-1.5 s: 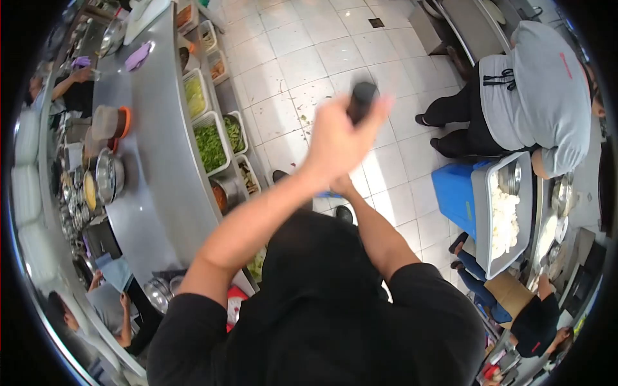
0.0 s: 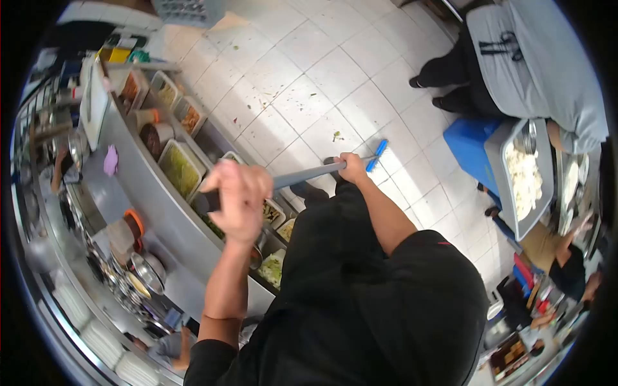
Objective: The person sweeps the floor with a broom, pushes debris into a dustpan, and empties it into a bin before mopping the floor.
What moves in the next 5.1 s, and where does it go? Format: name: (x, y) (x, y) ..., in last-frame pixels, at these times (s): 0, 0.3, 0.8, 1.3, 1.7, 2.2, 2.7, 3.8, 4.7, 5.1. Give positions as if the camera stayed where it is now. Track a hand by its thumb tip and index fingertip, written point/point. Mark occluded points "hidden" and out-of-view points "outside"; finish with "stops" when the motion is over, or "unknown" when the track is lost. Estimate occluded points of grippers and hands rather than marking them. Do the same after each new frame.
broom with gray handle and blue head: (314, 173) (293, 122) (420, 162) (440, 138) (462, 135) (451, 131) (448, 123) (455, 129) (439, 116) (410, 98)
left hand: (221, 173)/(237, 200) (252, 119)/(264, 174) (440, 161)/(430, 174) (502, 149)/(470, 170) (541, 200)/(521, 205) (503, 107)/(493, 128) (491, 103)/(483, 122) (496, 114)/(487, 131) (501, 88)/(479, 112) (555, 90)/(524, 120)
right hand: (333, 167)/(337, 166) (286, 121)/(290, 116) (410, 152)/(415, 157) (411, 136)/(413, 136) (424, 128)/(427, 128) (428, 137)/(430, 137) (431, 128)/(430, 126) (430, 130)/(434, 131) (410, 124)/(416, 126) (373, 107)/(373, 99)

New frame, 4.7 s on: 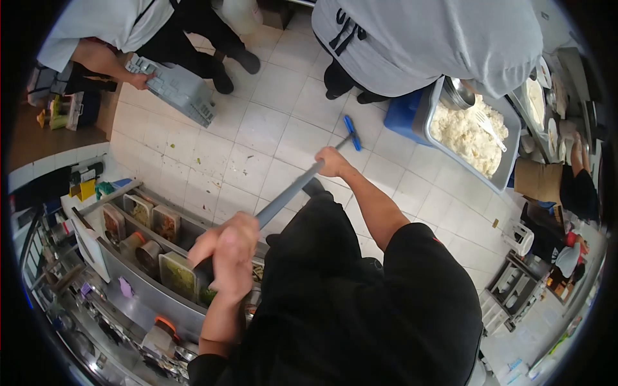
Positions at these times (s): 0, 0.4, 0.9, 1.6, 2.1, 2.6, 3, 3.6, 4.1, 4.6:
broom with gray handle and blue head: (302, 180) (257, 196) (184, 209) (138, 228) (146, 233) (169, 252) (121, 251) (161, 246) (141, 234) (189, 135)
left hand: (225, 244)/(228, 266) (191, 298)/(208, 305) (132, 275)/(138, 284) (81, 273)/(88, 282) (99, 277)/(102, 286) (111, 289)/(115, 298) (84, 309)/(90, 317) (114, 294)/(118, 300) (86, 307)/(94, 305) (104, 152)/(100, 168)
right hand: (314, 169)/(322, 166) (272, 176)/(270, 168) (204, 194)/(208, 189) (170, 212)/(173, 210) (174, 206)/(178, 205) (205, 223)/(210, 222) (148, 220)/(152, 217) (191, 211)/(197, 208) (191, 194)/(190, 190) (231, 133)/(233, 128)

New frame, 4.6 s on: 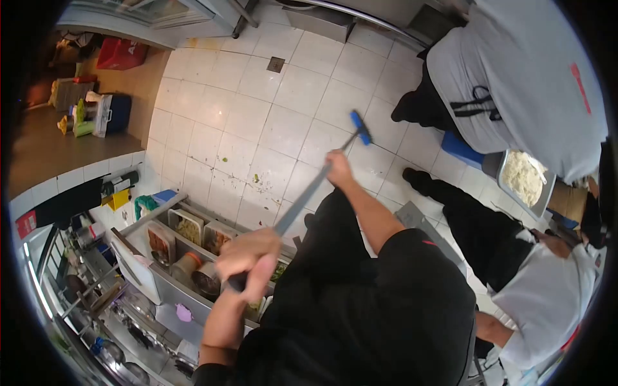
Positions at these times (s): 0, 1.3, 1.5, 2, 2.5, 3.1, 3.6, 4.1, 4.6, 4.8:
broom with gray handle and blue head: (313, 186) (349, 91) (311, 64) (342, 25) (294, 44) (210, 112) (238, 57) (171, 21) (158, 18) (197, 5)
left hand: (273, 254)/(258, 268) (319, 88)/(313, 99) (273, 8)/(248, 24) outside outside/(240, 2) (136, 82)/(121, 114) (169, 53)/(164, 70) (111, 4)/(108, 18) outside/(103, 8) (148, 2)/(145, 10)
right hand: (325, 168)/(327, 162) (366, 86)/(365, 81) (324, 90)/(322, 88) (352, 43)/(350, 42) (312, 71)/(313, 67) (246, 122)/(248, 122) (279, 58)/(279, 57) (213, 39)/(212, 36) (195, 39)/(194, 38) (231, 11)/(231, 10)

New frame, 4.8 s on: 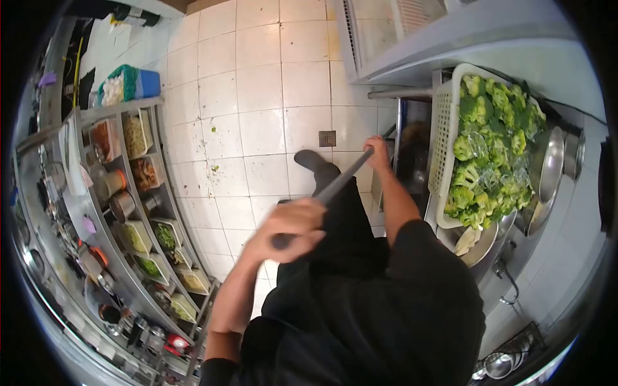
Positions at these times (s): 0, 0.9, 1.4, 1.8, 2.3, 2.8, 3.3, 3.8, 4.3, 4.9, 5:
broom with gray handle and blue head: (350, 173) (192, 178) (147, 221) (202, 225) (129, 228) (138, 247) (142, 268) (121, 245) (136, 249) (121, 200) (134, 189)
left hand: (313, 236)/(294, 242) (183, 264)/(162, 273) (175, 201)/(178, 200) (232, 205)/(234, 209) (149, 186)/(149, 184) (159, 212)/(160, 208) (164, 243)/(164, 241) (139, 216)/(141, 213) (159, 232)/(161, 232) (147, 192)/(149, 188) (156, 187)/(157, 185)
right hand: (364, 149)/(364, 149) (205, 142)/(204, 146) (105, 252)/(109, 249) (138, 238)/(148, 238) (66, 280)/(73, 276) (90, 284)/(94, 284) (89, 287)/(98, 292) (77, 283)/(82, 284) (98, 262)/(106, 265) (73, 196)/(79, 197) (101, 180)/(104, 181)

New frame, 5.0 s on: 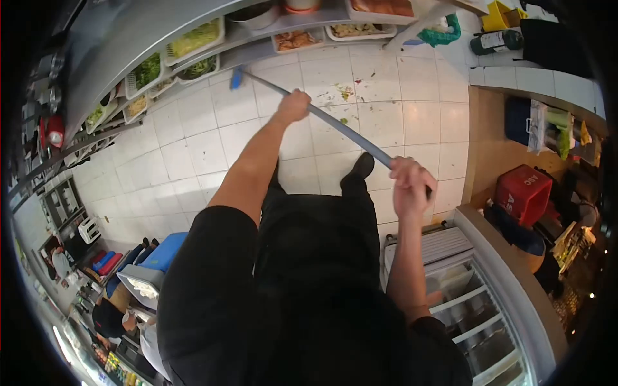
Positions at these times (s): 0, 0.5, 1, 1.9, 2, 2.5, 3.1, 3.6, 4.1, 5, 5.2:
broom with gray handle and blue head: (331, 121) (466, 165) (487, 174) (469, 161) (471, 162) (498, 196) (520, 117) (551, 116) (537, 115) (547, 135) (541, 146)
left hand: (305, 110)/(307, 107) (432, 155)/(432, 153) (462, 166)/(461, 165) (437, 133)/(435, 131) (437, 133)/(434, 131) (476, 180)/(467, 176) (483, 115)/(481, 114) (526, 116)/(523, 112) (509, 107)/(506, 107) (521, 123)/(517, 116) (509, 140)/(504, 139)
right hand: (412, 171)/(408, 182) (535, 240)/(526, 249) (536, 247)/(531, 256) (504, 221)/(500, 222) (511, 224)/(505, 224) (558, 270)/(548, 277) (588, 140)/(586, 151) unknown

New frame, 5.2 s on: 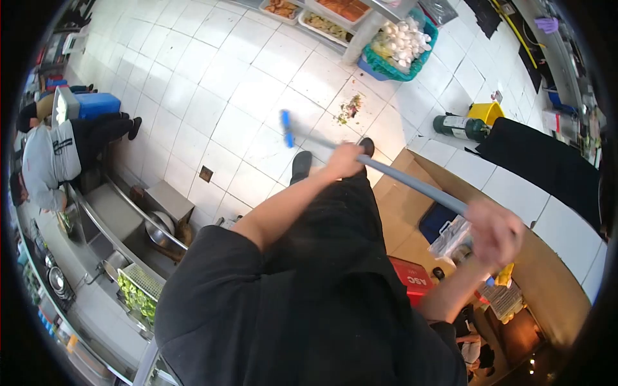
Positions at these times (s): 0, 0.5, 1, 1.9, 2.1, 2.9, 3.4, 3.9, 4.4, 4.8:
broom with gray handle and blue head: (384, 169) (466, 122) (520, 137) (506, 154) (523, 152) (543, 74) (536, 102) (553, 98) (577, 116) (536, 130)
left hand: (365, 162)/(359, 159) (432, 124)/(429, 124) (486, 135)/(484, 132) (467, 141)/(466, 138) (487, 139)/(483, 136) (516, 79)/(513, 80) (505, 109)/(504, 109) (529, 102)/(525, 96) (568, 121)/(564, 116) (582, 150)/(572, 145)
right hand: (501, 220)/(487, 227) (546, 134)/(544, 146) (589, 186)/(581, 183) (560, 194)/(558, 198) (578, 195)/(574, 201) unknown

